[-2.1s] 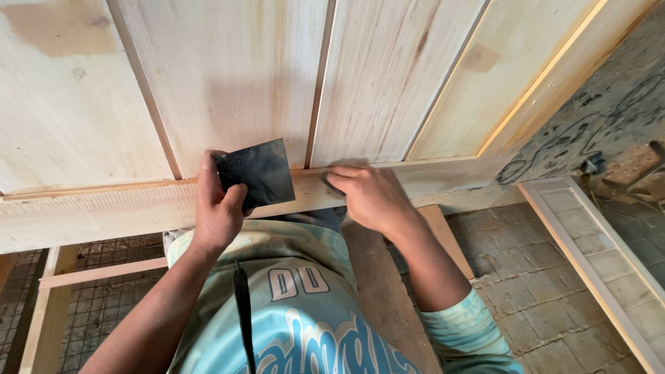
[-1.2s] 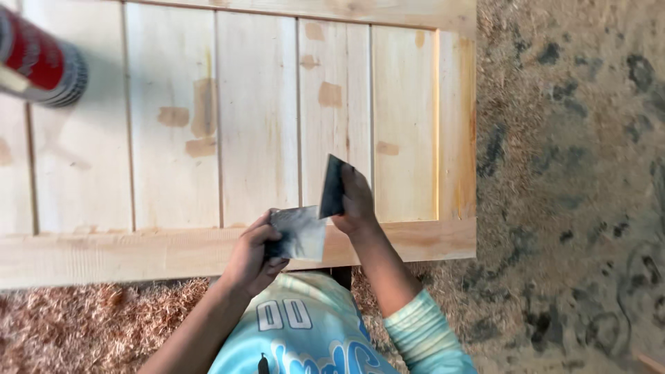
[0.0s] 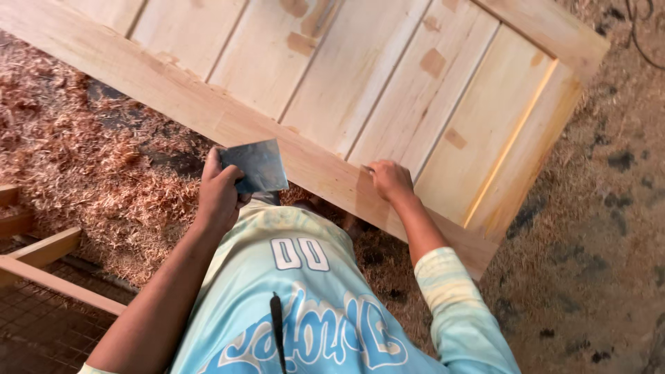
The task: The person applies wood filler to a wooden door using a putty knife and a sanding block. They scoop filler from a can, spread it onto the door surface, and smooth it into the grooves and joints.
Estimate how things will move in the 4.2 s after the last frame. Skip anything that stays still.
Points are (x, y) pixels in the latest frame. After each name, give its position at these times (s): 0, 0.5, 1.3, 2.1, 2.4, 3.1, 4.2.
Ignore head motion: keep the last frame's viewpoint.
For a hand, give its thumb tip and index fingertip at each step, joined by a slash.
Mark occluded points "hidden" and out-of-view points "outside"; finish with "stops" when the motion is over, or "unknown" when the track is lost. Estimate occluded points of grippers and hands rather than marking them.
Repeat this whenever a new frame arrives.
dark metal putty scraper: (255, 166) (237, 121) (255, 116) (300, 150) (289, 186) (236, 134) (215, 106)
dark metal putty scraper: (359, 148) (337, 141) (272, 119) (247, 191) (228, 183) (180, 163) hidden
left hand: (240, 171)/(235, 153) (224, 123)/(221, 115) (242, 105)/(265, 92) (295, 134)/(313, 128) (288, 173)/(309, 169) (230, 118)/(255, 114) (207, 94)/(225, 92)
right hand: (371, 177)/(369, 172) (336, 138)/(337, 132) (269, 125)/(281, 109) (254, 196)/(260, 184) (292, 235)/(305, 208) (179, 179)/(187, 156) (178, 129)/(188, 106)

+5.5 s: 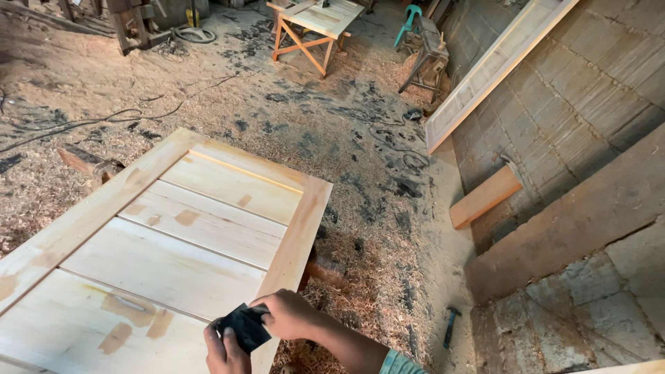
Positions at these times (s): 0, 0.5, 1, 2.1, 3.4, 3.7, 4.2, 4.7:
dark metal putty scraper: (242, 327) (232, 326) (203, 329) (230, 295) (246, 314) (261, 302) (265, 298) (246, 286)
dark metal putty scraper: hidden (256, 337) (264, 290) (285, 261) (279, 253) (277, 249) (283, 253) (303, 283)
left hand: (226, 332)/(223, 323) (217, 322)/(221, 317) (192, 340)/(181, 337) (222, 309)/(214, 313) (234, 326)/(216, 315) (252, 309)/(235, 295) (255, 299)/(240, 286) (236, 293)/(212, 282)
right hand: (265, 317)/(251, 306) (260, 338)/(243, 329) (271, 293)/(268, 275) (286, 259)/(278, 249) (278, 247)/(265, 243) (275, 246)/(269, 237) (280, 251)/(281, 240) (304, 278)/(301, 269)

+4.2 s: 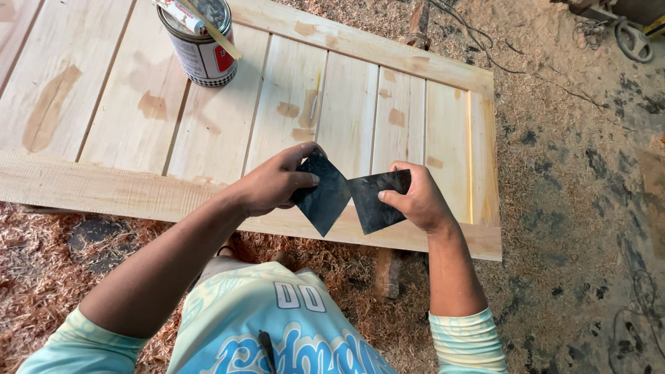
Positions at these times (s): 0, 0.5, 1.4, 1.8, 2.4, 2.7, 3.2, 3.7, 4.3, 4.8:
dark metal putty scraper: (321, 192) (331, 171) (371, 168) (311, 221) (349, 228) (362, 226) (383, 223) (372, 231) (354, 166) (292, 165)
dark metal putty scraper: (378, 201) (351, 233) (392, 254) (412, 290) (368, 241) (384, 254) (398, 262) (418, 235) (351, 195) (280, 219)
left hand: (317, 180)/(328, 163) (320, 161)/(326, 136) (366, 161)/(367, 143) (312, 209)/(314, 200) (338, 238)/(347, 217) (364, 225)/(372, 210) (385, 210)/(387, 201) (366, 220)/(375, 228) (349, 178)/(351, 192) (296, 170)/(300, 185)
right hand: (380, 196)/(393, 193) (356, 234)/(365, 227) (395, 256)/(401, 244) (417, 295)/(432, 287) (369, 233)/(376, 226) (395, 253)/(394, 247) (402, 264)/(403, 256) (414, 234)/(407, 227) (352, 207)/(353, 188) (291, 235)/(279, 221)

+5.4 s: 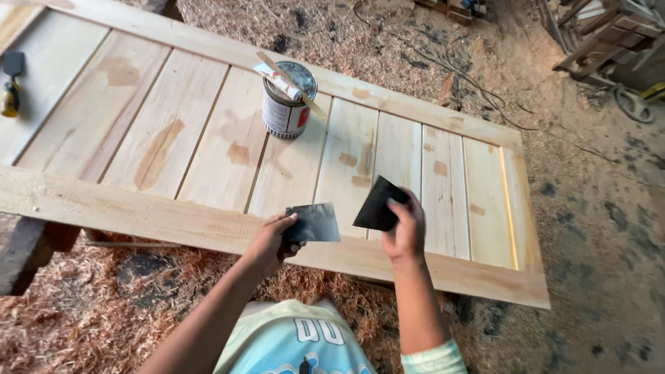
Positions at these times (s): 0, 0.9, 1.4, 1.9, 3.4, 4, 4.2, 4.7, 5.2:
dark metal putty scraper: (313, 222) (248, 224) (358, 258) (411, 279) (224, 221) (208, 226) stops
dark metal putty scraper: (379, 205) (302, 226) (353, 248) (398, 321) (347, 236) stops
wood filler can: (288, 106) (288, 106) (288, 106) (288, 106) (288, 106) (288, 106) (288, 106) (286, 103) (293, 125)
round metal lid: (291, 82) (291, 82) (291, 82) (291, 82) (291, 82) (291, 82) (291, 82) (291, 82) (298, 106)
flat wooden stick: (291, 84) (291, 84) (291, 84) (291, 84) (291, 84) (291, 84) (291, 84) (284, 83) (292, 108)
small white tube: (279, 82) (279, 82) (279, 82) (279, 82) (269, 65) (346, 169) (341, 159) (336, 144) (336, 144)
left hand: (294, 213)/(298, 218) (252, 206)/(254, 210) (336, 265)/(347, 255) (397, 266)/(400, 273) (215, 231)/(216, 230) (232, 124)/(224, 131) (271, 86)/(262, 82) (266, 86)/(264, 82) (271, 120)/(273, 110)
right hand: (393, 201)/(393, 187) (310, 218)/(315, 209) (366, 251)/(365, 245) (405, 315)/(409, 312) (282, 89)/(289, 77) (344, 173)/(345, 178) (348, 157)/(347, 163) (300, 75)/(313, 83) (302, 101)/(321, 110)

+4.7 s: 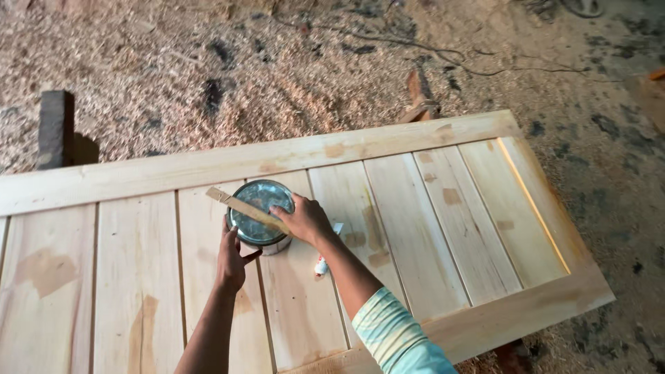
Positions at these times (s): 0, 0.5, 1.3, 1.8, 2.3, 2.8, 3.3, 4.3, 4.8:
dark metal putty scraper: outside outside outside outside outside outside outside outside (237, 315)
wood filler can: (262, 220) (282, 250) (299, 272) (303, 281) (309, 284) (295, 282) stops
round metal lid: (261, 211) (283, 246) (301, 272) (307, 278) (312, 282) (231, 265) (219, 246) (212, 256) (212, 256)
flat wooden stick: (253, 212) (277, 249) (302, 272) (386, 292) (431, 317) (415, 325) (407, 332) (321, 280) (344, 272)
left hand: (234, 226)/(226, 211) (257, 263)/(252, 241) (270, 297)/(266, 277) (329, 309)/(297, 249) (330, 311)/(297, 253) (192, 263)/(221, 244) (194, 244)/(195, 243) outside (218, 318)/(221, 310)
right hand: (269, 206)/(285, 197) (289, 252)/(311, 236) (321, 297)/(328, 286) (391, 319)/(391, 317) (434, 344)/(434, 343) (416, 342)/(414, 348) (409, 359)/(406, 362) (328, 282)/(329, 277) (380, 288)/(377, 282)

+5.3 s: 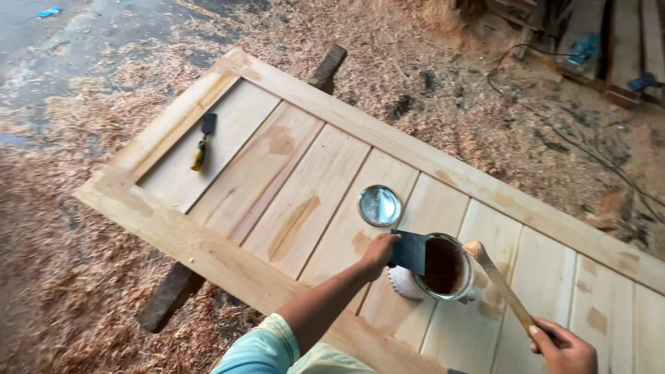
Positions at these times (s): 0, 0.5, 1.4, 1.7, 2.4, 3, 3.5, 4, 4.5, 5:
dark metal putty scraper: (408, 251) (437, 262) (477, 281) (479, 278) (493, 269) (388, 258) (400, 251) (384, 248) (430, 256) (496, 264)
flat wooden stick: (506, 293) (502, 302) (567, 330) (588, 326) (602, 343) (502, 315) (485, 298) (475, 296) (524, 298) (562, 323)
left hand: (395, 231)/(397, 238) (425, 241)/(429, 246) (468, 259)/(472, 269) (469, 253)/(474, 262) (474, 245)/(476, 253) (379, 239)/(382, 242) (389, 232)/(390, 233) (376, 230)/(376, 236) (420, 236)/(422, 241) (479, 241)/(483, 247)
right hand: (531, 326)/(530, 317) (542, 342)/(542, 331) (593, 360)/(576, 331) (613, 361)/(604, 328) outside/(623, 356) (510, 330)/(512, 312) (483, 303)/(478, 303) (487, 303)/(482, 291) (554, 338)/(556, 323) (581, 360)/(577, 339)

